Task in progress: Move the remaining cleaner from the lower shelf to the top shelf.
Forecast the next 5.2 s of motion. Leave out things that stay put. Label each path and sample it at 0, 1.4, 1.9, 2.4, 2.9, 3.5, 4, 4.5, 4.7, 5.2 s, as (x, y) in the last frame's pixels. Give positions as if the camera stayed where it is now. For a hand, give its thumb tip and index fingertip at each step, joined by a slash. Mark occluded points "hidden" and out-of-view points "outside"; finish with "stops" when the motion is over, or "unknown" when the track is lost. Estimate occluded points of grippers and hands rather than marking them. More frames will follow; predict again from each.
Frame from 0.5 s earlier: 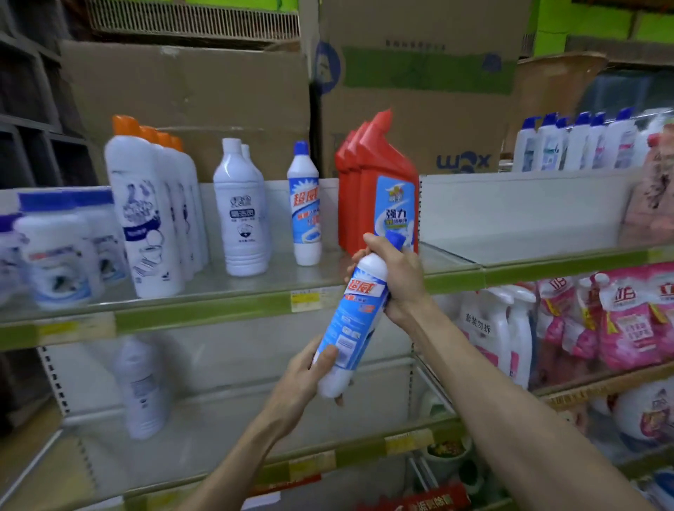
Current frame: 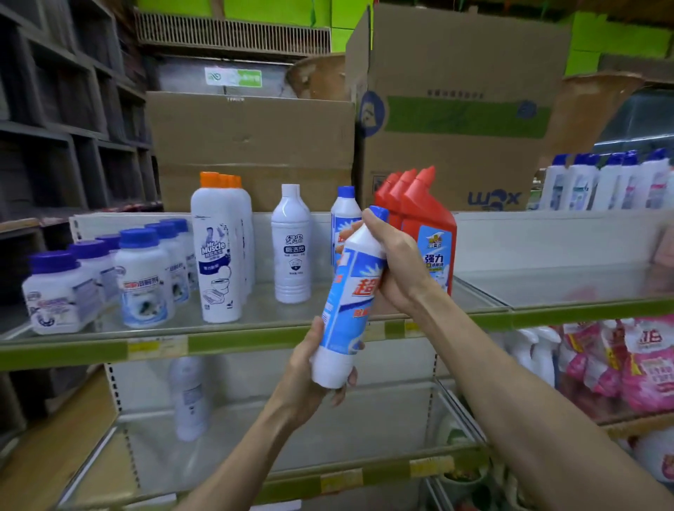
white cleaner bottle with blue cap and blue label: (351, 300) (351, 250) stops
white ribbed cleaner bottle with white cap: (189, 396) (189, 396) (189, 396) (189, 396) (189, 396) (189, 396) (190, 391) (197, 399) (193, 418) (167, 453)
left hand: (329, 316)/(360, 341) (363, 281)/(351, 268) (365, 282)/(349, 270) (316, 283)/(320, 280) (222, 373)/(225, 386) (171, 362)/(174, 360) (198, 376)/(174, 361) (172, 384)/(178, 382) (155, 389)/(182, 385) (90, 407)/(136, 415)
right hand: (358, 216)/(347, 232) (343, 190)/(344, 207) (343, 193)/(346, 210) (336, 179)/(348, 165) (231, 209)/(233, 209) (183, 384)/(186, 383) (224, 415)/(224, 416) (191, 451)/(218, 400) (194, 464)/(213, 421) (180, 489)/(175, 459)

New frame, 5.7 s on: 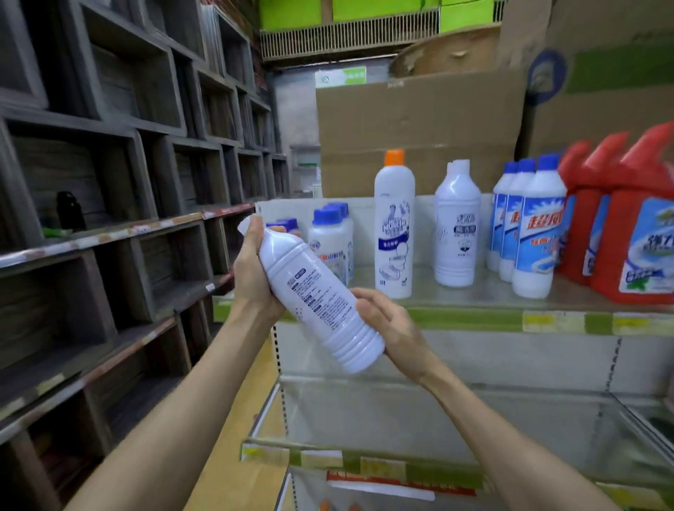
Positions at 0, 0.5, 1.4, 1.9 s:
white ribbed cleaner bottle with white cap: (316, 297) (334, 230) (415, 230) (465, 222)
left hand: (264, 214)/(294, 240) (289, 130)/(323, 163) (426, 118)/(432, 156) (450, 163)/(444, 157)
right hand: (356, 306)/(344, 298) (368, 248)/(360, 235) (397, 263)/(416, 234) (447, 247)/(467, 221)

